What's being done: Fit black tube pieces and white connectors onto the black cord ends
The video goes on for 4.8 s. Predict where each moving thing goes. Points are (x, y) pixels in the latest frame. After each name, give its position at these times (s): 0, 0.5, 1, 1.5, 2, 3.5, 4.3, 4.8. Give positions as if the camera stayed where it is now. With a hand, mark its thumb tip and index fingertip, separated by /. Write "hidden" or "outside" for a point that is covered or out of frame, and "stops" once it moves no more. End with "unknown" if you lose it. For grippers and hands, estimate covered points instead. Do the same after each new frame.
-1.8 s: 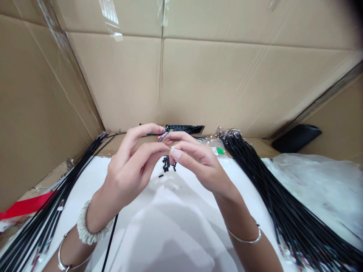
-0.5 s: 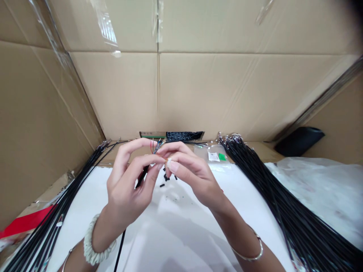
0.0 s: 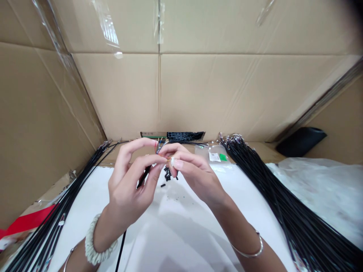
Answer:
small white connector: (172, 160) (172, 161) (170, 162) (170, 162) (169, 162) (183, 149) (181, 153) (179, 155)
left hand: (155, 161)/(164, 161) (155, 160)/(164, 161) (155, 161)/(164, 162) (155, 161)/(164, 162) (156, 160)/(164, 162) (166, 163)/(172, 165) (169, 164)/(174, 167) (167, 162)/(172, 163)
right hand: (171, 160)/(174, 180) (171, 160)/(175, 181) (168, 162)/(172, 183) (168, 163)/(172, 183) (168, 163)/(170, 180) (183, 147)/(177, 150) (179, 152)/(179, 157) (180, 153)/(180, 158)

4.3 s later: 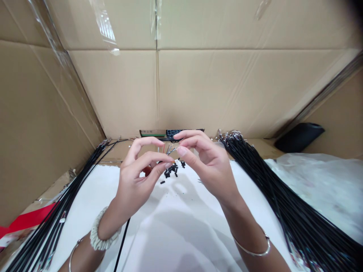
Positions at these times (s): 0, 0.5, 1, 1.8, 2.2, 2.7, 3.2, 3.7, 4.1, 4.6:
black cord with coloured wire ends: (160, 151) (160, 151) (150, 142) (156, 152) stops
small white connector: (179, 149) (178, 150) (159, 143) (170, 148) (174, 152) (173, 156) (172, 158) (168, 158) (167, 158) (166, 161)
left hand: (167, 160)/(172, 163) (165, 158)/(170, 159) (154, 150)/(154, 146) (158, 156)/(163, 158) (158, 160)/(165, 161) stops
right hand: (177, 148)/(177, 152) (178, 149)/(178, 154) (169, 159)/(167, 165) (173, 152)/(172, 157) (173, 151)/(173, 156) (172, 154)/(174, 164) (169, 154)/(173, 165) (167, 156)/(170, 164) (166, 159)/(169, 165) (165, 161)/(168, 167)

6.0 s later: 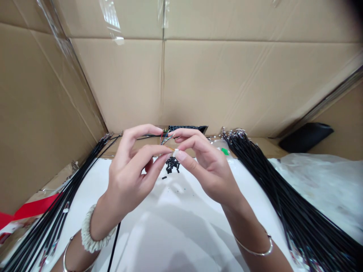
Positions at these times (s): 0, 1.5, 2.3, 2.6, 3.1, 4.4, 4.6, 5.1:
black cord with coloured wire ends: (161, 144) (159, 139) (160, 142) (161, 145) (160, 154) (165, 146) stops
small white connector: (175, 152) (170, 144) (175, 142) (178, 146) (180, 154) stops
left hand: (165, 151)/(169, 152) (160, 145)/(160, 143) (161, 148)/(167, 149) (163, 151)/(169, 152) (166, 157)/(175, 154) (167, 153)/(170, 154) stops
right hand: (175, 154)/(175, 159) (175, 151)/(176, 156) (175, 151)/(174, 155) (179, 144)/(177, 150) (177, 150)/(183, 162) stops

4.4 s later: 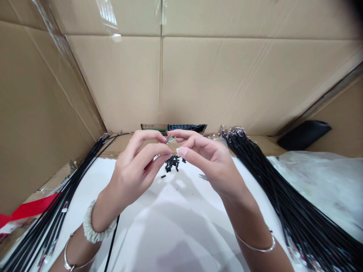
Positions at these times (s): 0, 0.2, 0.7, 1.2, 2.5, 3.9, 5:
black cord with coloured wire ends: (163, 144) (163, 144) (162, 146) (163, 145) (164, 144) (154, 137) (155, 139)
small white connector: (178, 151) (178, 151) (178, 151) (178, 151) (175, 155) (168, 149) (171, 143)
left hand: (165, 152)/(168, 153) (165, 152)/(168, 153) (165, 152)/(168, 154) (167, 153)/(169, 154) (163, 151)/(165, 154) (159, 147)/(159, 149) (151, 145)/(166, 147)
right hand: (176, 148)/(183, 160) (176, 148)/(183, 160) (176, 147)/(181, 158) (176, 147)/(181, 159) (173, 151)/(180, 162) (171, 155)/(169, 152) (171, 151)/(169, 155)

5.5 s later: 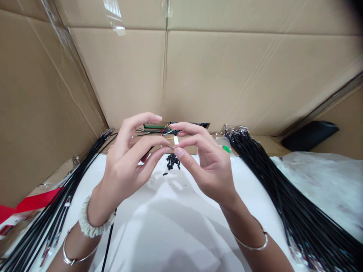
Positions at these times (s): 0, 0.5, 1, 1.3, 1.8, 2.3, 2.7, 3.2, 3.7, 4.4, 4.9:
black cord with coloured wire ends: (161, 135) (164, 141) (166, 146) (164, 150) (165, 153) (167, 154) (168, 155) (162, 154) stops
small white connector: (176, 140) (178, 147) (180, 152) (182, 156) (184, 157) (184, 158) (183, 158) (181, 156) stops
left hand: (164, 145)/(169, 145) (165, 150)/(169, 152) (165, 152)/(173, 154) (169, 157)/(176, 155) (170, 159)/(178, 154) (169, 158)/(179, 154) (170, 158)/(181, 152) (169, 156)/(178, 153) (169, 154)/(177, 153) (169, 154)/(176, 155) (171, 154)/(176, 156)
right hand: (175, 150)/(173, 154) (177, 144)/(176, 151) (177, 146)/(181, 163) (177, 146)/(186, 166) (178, 146)/(191, 165) (178, 148)/(188, 165) (177, 150)/(183, 163) (177, 146)/(186, 163) (176, 145)/(183, 161) (176, 145)/(169, 148) (176, 144)/(179, 158)

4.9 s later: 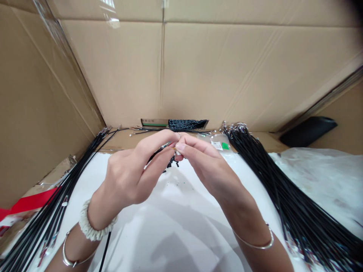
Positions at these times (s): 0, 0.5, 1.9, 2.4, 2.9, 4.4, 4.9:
black cord with coloured wire ends: (159, 150) (161, 142) (159, 148) (157, 148) (157, 147) (163, 134) (159, 135)
small white connector: (177, 152) (176, 152) (175, 150) (175, 150) (175, 150) (178, 145) (176, 147)
left hand: (168, 152)/(173, 154) (165, 148)/(171, 150) (164, 151)/(179, 154) (163, 151)/(179, 152) (164, 151)/(179, 152) (162, 143)/(170, 137) (163, 143)/(168, 142)
right hand: (174, 142)/(176, 156) (173, 141)/(165, 147) (174, 146)/(186, 170) (173, 148)/(183, 170) (174, 148)/(181, 173) (177, 148)/(172, 162) (180, 148)/(173, 157)

